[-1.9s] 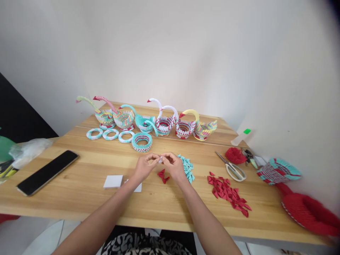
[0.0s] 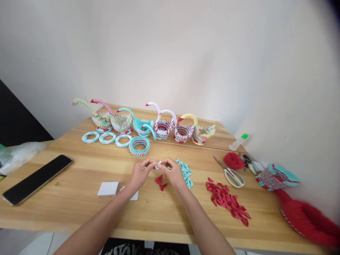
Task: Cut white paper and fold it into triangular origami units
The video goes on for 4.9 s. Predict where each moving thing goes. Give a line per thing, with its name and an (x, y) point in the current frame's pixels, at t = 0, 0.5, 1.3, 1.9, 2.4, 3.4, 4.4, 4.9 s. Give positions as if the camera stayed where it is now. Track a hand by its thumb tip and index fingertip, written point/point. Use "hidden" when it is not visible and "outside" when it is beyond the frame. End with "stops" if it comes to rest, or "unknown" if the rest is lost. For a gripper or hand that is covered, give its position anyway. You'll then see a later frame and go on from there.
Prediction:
left hand: (156, 162)/(156, 167) (157, 164)/(159, 167) (160, 166)/(161, 162) (157, 165)/(159, 161) (158, 166)/(160, 162) (158, 165)/(160, 167) (155, 166)/(157, 164) (155, 166)/(157, 163)
right hand: (159, 165)/(159, 166) (161, 164)/(160, 166) (161, 163)/(165, 170) (161, 164)/(158, 165) (161, 165)/(157, 165) (164, 163)/(161, 161) (159, 166)/(158, 165) (160, 166)/(158, 162)

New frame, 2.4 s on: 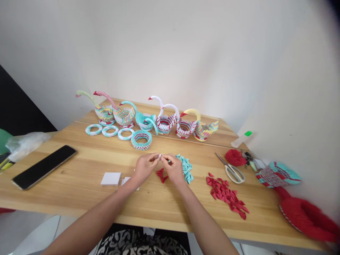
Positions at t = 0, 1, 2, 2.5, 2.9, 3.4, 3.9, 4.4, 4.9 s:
left hand: (159, 159)/(161, 156) (160, 158)/(162, 160) (157, 159)/(159, 157) (156, 159)/(159, 156) (158, 158)/(158, 154) (158, 158)/(159, 155) (158, 160)/(161, 156) (157, 156)/(159, 149) (160, 158)/(162, 158)
right hand: (162, 158)/(159, 159) (166, 156)/(163, 155) (161, 159)/(159, 158) (161, 159)/(160, 156) (162, 158)/(159, 157) (161, 158)/(159, 157) (162, 159)/(160, 156) (166, 156)/(164, 156) (163, 159)/(164, 152)

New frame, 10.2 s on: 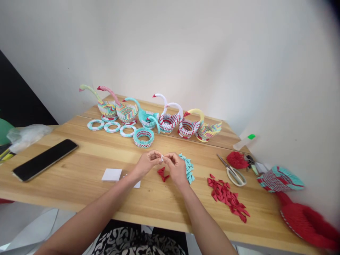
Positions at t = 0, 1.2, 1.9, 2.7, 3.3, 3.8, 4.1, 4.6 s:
small folded white paper: (162, 158) (162, 154) (164, 156) (164, 157) (164, 157) (163, 157) (165, 157) (157, 152)
scissors with cream handles: (231, 171) (231, 171) (231, 171) (231, 171) (231, 171) (231, 171) (231, 171) (217, 175)
left hand: (164, 160)/(162, 158) (163, 156)/(164, 154) (162, 157)/(164, 159) (164, 157)/(162, 163) (164, 155)/(161, 160) (161, 156)/(160, 160) (163, 156)/(165, 154) (157, 150)/(158, 149)
right hand: (164, 157)/(163, 158) (168, 157)/(163, 155) (166, 158)/(164, 159) (168, 157)/(164, 157) (168, 157)/(164, 158) (167, 157)/(165, 159) (168, 155)/(168, 161) (224, 160)/(220, 158)

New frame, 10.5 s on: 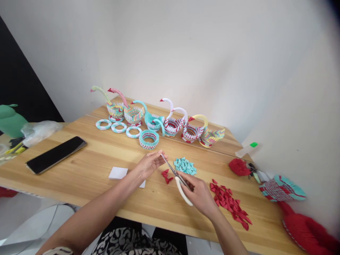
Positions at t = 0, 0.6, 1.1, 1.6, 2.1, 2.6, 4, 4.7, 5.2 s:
small folded white paper: (162, 154) (162, 154) (162, 153) (162, 154) (163, 156) (162, 156) (163, 156) (160, 151) (142, 154)
scissors with cream handles: (178, 180) (179, 180) (180, 179) (179, 181) (177, 179) (173, 177) (178, 181) (202, 157) (198, 160)
left hand: (162, 152)/(163, 153) (163, 152)/(163, 153) (162, 152)/(163, 154) (163, 152)/(164, 154) (165, 153)/(164, 154) (164, 152)/(164, 154) (164, 153)/(165, 154) (161, 146)/(161, 148) (145, 152)/(145, 155)
right hand: (181, 183)/(176, 173) (182, 184)/(176, 173) (182, 183)/(177, 172) (181, 183)/(176, 173) (180, 182)/(175, 170) (175, 180)/(170, 169) (182, 184)/(175, 172) (204, 159)/(203, 152) (194, 163)/(191, 157)

